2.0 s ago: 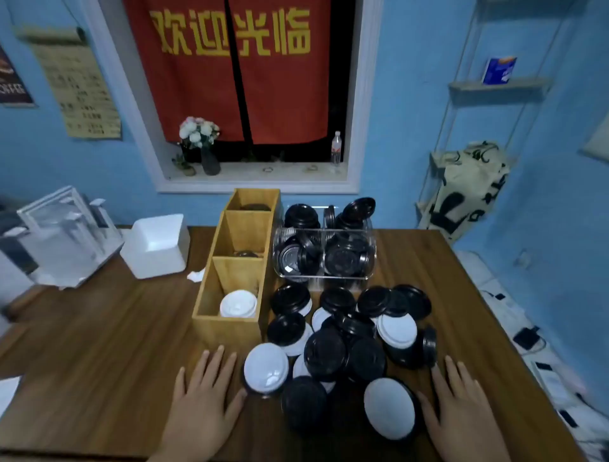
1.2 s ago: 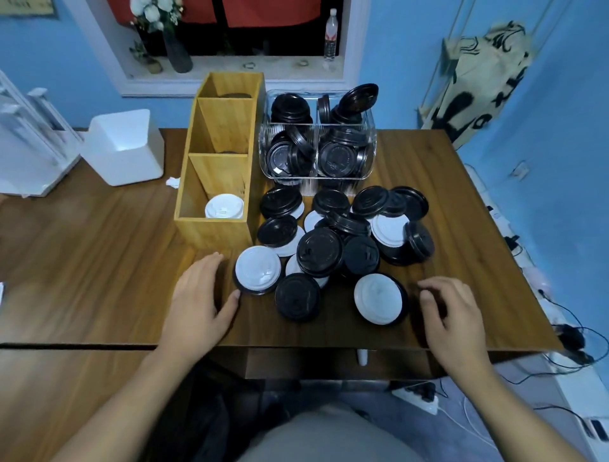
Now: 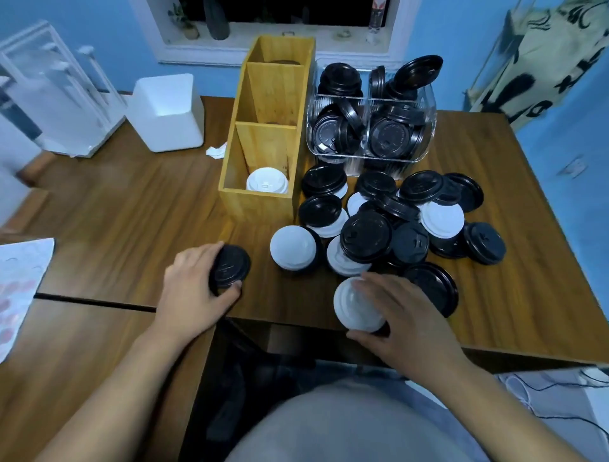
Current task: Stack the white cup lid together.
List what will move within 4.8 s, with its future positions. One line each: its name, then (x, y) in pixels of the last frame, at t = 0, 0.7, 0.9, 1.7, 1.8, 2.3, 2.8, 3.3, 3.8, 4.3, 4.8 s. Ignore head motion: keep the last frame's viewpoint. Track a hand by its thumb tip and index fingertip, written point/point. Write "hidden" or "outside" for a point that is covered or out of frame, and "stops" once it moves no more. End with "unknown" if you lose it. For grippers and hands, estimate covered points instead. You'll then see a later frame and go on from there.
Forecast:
small black cup lid: (229, 267) (220, 253) stops
white cup lid: (293, 248) (290, 249) (274, 274) (282, 304) (283, 305) (280, 292) (281, 304) hidden hidden hidden hidden
white cup lid: (359, 305) (353, 307) (353, 309) (348, 303) (346, 304) (325, 297) (303, 305) (305, 304) (296, 305) (303, 302) (307, 301)
white cup lid: hidden hidden hidden hidden hidden hidden (362, 288) (362, 288) (362, 288) (346, 299) (349, 303)
left hand: (240, 283)/(222, 246) (293, 277)/(281, 221) (286, 303)/(261, 253) (289, 324)/(269, 271) (276, 329)/(282, 277) (285, 318)/(257, 271) (282, 324)/(274, 276) (280, 324)/(274, 280) (283, 320)/(280, 278) (289, 323)/(284, 274) (289, 326)/(288, 276)
right hand: (349, 337)/(357, 284) (340, 335)/(346, 286) (337, 335)/(346, 284) (334, 331)/(337, 285) (332, 331)/(335, 286) (306, 326)/(311, 277) (286, 337)/(284, 288) (283, 321)/(288, 285) (276, 325)/(279, 288) (339, 325)/(351, 301) (336, 324)/(354, 285)

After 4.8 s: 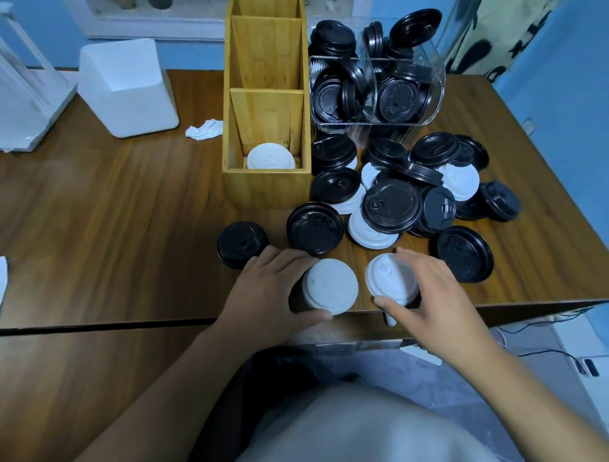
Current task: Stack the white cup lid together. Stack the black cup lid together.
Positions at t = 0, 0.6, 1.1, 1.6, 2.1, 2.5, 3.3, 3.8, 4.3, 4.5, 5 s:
white cup lid: (391, 279) (328, 287) (323, 286) (340, 278) stops
large black cup lid: (391, 206) (391, 206) (391, 206) (391, 206) (391, 206) (390, 202) (389, 284) (389, 284) (389, 284) (389, 284) hidden
large black cup lid: (462, 253) (462, 253) (462, 253) (462, 253) (462, 253) (462, 253) (462, 253) (469, 254) (457, 266) (454, 265) (392, 283)
left hand: (332, 314)/(317, 260) (329, 315)/(315, 260) (329, 312)/(313, 259) (333, 314)/(314, 257) (340, 310)/(327, 259) (328, 305)/(311, 259) stops
right hand: (378, 304)/(389, 260) (328, 311)/(325, 272) (326, 303)/(320, 270) (378, 268)/(377, 247) (387, 244)/(392, 219) (383, 226)/(388, 174) (428, 280)/(433, 257) (499, 249)/(490, 244) (456, 267)/(463, 244) (438, 282)/(453, 246) (378, 305)/(388, 262)

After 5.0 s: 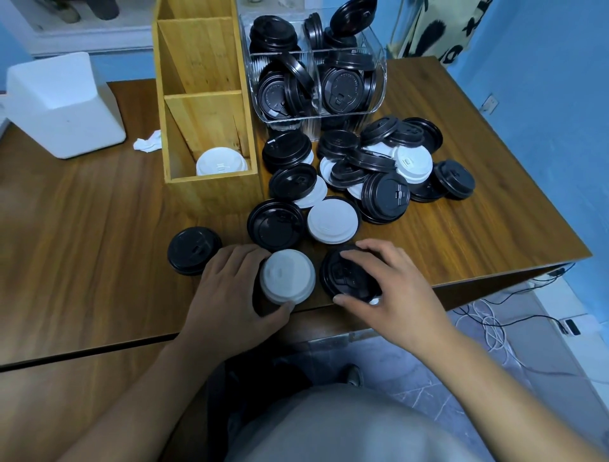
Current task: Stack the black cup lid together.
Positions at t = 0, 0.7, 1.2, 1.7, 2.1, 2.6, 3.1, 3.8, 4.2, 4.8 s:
small black cup lid: (194, 250) (194, 250) (194, 250) (194, 250) (194, 250) (194, 250) (194, 250) (194, 250) (181, 250) (199, 258)
large black cup lid: (350, 274) (347, 275) (348, 290) (348, 290) (348, 290) (348, 290) hidden hidden hidden hidden
large black cup lid: (276, 225) (276, 225) (268, 228) (277, 229) (271, 231) (267, 230) (359, 273) (350, 271) (326, 277) (339, 273)
left hand: (291, 303)/(270, 259) (291, 303)/(269, 258) (270, 309)/(247, 263) (248, 309)/(224, 266) (242, 309)/(218, 266) (245, 307)/(220, 265) (275, 298)/(249, 257) (258, 290)/(233, 249) (206, 286)/(181, 242) (223, 275)/(194, 231)
right hand: (338, 298)/(346, 254) (336, 295)/(332, 252) (300, 251)/(289, 233) (295, 224)/(288, 246) (275, 246)/(281, 224) (254, 250)/(265, 214) (347, 293)/(362, 250) (336, 283)/(344, 245) (313, 292)/(321, 250) (325, 288)/(333, 247)

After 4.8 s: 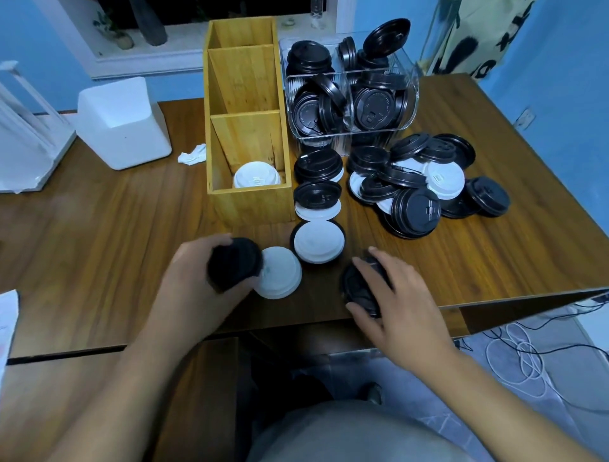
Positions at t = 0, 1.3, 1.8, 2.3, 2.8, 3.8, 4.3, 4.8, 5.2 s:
small black cup lid: (235, 265) (331, 281) (331, 281) (332, 282) (332, 292) (323, 291) hidden hidden hidden
large black cup lid: (367, 286) (438, 255) stops
small black cup lid: (317, 194) (328, 192) (392, 257) (383, 272) (384, 268) (348, 284) (341, 287) (342, 288) (349, 281)
left hand: (255, 282)/(231, 239) (315, 211)/(315, 204) (373, 259)/(370, 264) (333, 311)/(322, 269) (348, 319)/(324, 274) (342, 313)/(327, 252) (338, 315)/(329, 252) (347, 309)/(331, 264) (353, 309)/(341, 263)
right hand: (352, 300)/(361, 260) (380, 299)/(372, 284) (376, 288)/(399, 229) (393, 307)/(387, 250) (384, 294)/(388, 256) (355, 307)/(337, 265) (343, 305)/(332, 270) (337, 304)/(330, 271) (400, 187)/(415, 171)

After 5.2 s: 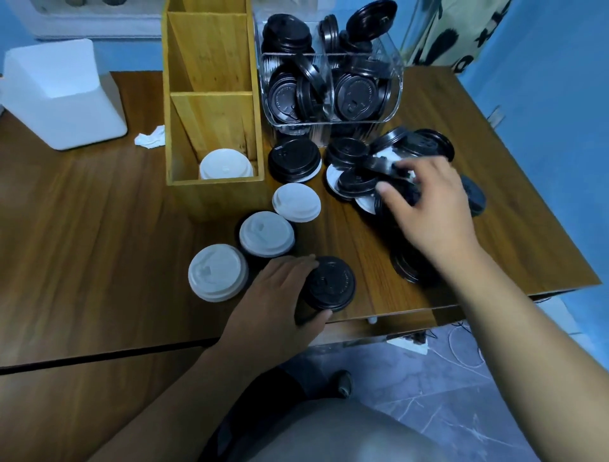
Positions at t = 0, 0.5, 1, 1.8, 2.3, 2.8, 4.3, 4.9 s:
large black cup lid: (385, 169) (385, 159) (389, 152) stops
small black cup lid: (358, 182) (358, 182) (353, 179) (334, 234) (345, 241) (352, 246) (328, 285) (328, 285)
small black cup lid: (400, 197) (400, 197) (400, 197) (400, 197) (400, 197) (400, 197) (400, 197) (380, 222)
right hand: (381, 185)/(397, 168) (375, 160)/(396, 144) (341, 197)/(362, 163) (379, 281)/(349, 225) (331, 254)/(338, 198) (343, 265)/(338, 214) (350, 277)/(342, 222) (369, 252)/(368, 190)

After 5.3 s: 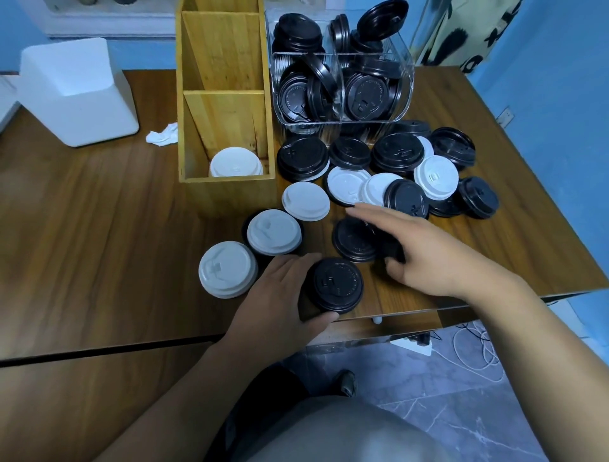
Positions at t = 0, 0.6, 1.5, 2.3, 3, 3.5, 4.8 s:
small black cup lid: (358, 238) (347, 238) (339, 282) (347, 275) (347, 275) (347, 275) hidden
small black cup lid: (406, 199) (406, 199) (406, 199) (409, 200) (486, 250) (491, 256) (377, 267)
left hand: (335, 317)/(319, 259) (336, 318)/(320, 259) (337, 317)/(313, 246) (346, 312)/(325, 257) (374, 303)/(361, 238) (367, 304)/(362, 235) (376, 303)/(362, 241)
right hand: (388, 262)/(350, 208) (351, 255)/(337, 217) (334, 302)/(320, 259) (406, 222)/(415, 203) (465, 241)/(502, 239) (482, 277)/(485, 232) (392, 262)/(385, 235)

